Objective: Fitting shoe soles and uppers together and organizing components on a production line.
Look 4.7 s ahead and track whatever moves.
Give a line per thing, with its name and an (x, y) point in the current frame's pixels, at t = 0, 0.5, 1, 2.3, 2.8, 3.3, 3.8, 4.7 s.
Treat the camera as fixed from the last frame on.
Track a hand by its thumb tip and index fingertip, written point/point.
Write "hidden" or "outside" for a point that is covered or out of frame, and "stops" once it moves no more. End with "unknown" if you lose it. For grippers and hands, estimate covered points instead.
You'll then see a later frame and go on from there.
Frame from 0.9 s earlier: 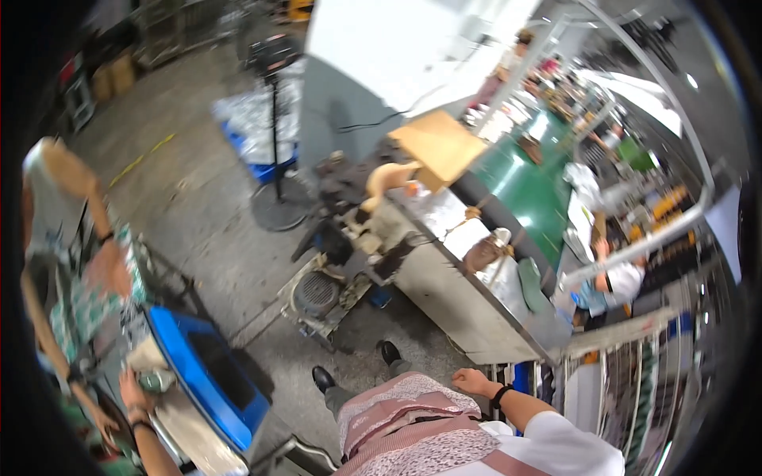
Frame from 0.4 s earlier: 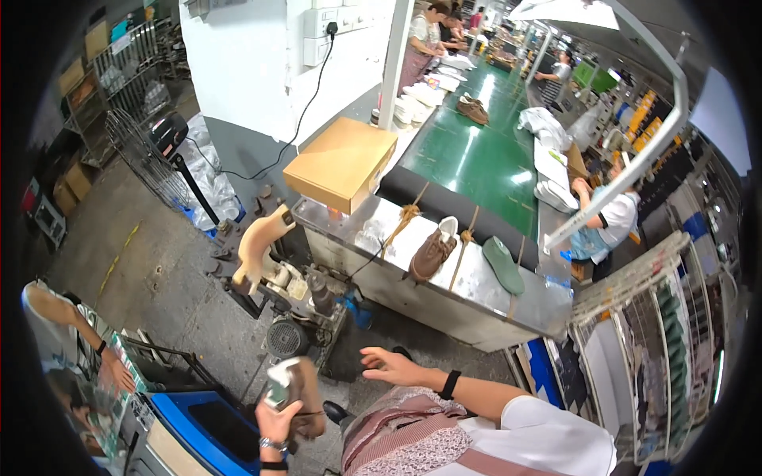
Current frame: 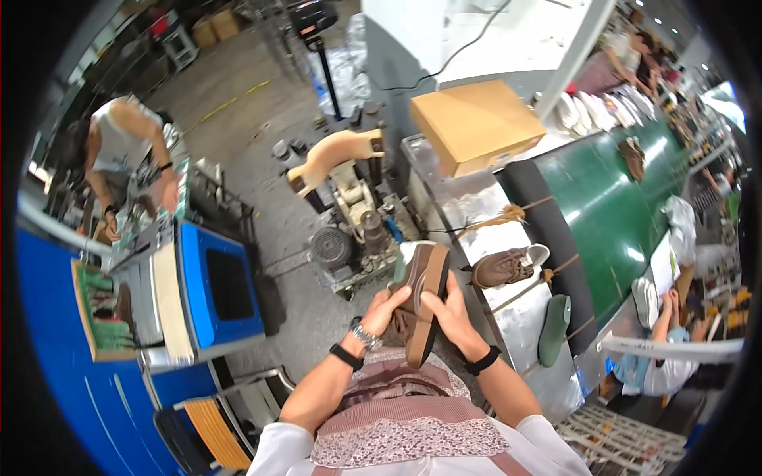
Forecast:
brown leather shoe with black sole: (424, 297) (410, 252) (390, 242) (394, 259) (390, 254) (375, 279) (344, 348) (498, 296)
green plastic shoe last: (400, 271) hidden hidden hidden hidden hidden (354, 261) (554, 338)
left hand: (405, 287)/(414, 289) (379, 235)/(403, 231) (352, 229)/(380, 218) (363, 241)/(399, 230) (357, 239)/(390, 232) (335, 255)/(370, 244) (338, 337)/(341, 321) (508, 295)/(499, 260)
right hand: (422, 293)/(432, 263) (391, 235)/(413, 212) (355, 224)/(387, 204) (368, 244)/(391, 221) (364, 248)/(389, 220) (391, 248)/(397, 232) (352, 269)/(352, 230) (548, 344)/(563, 338)

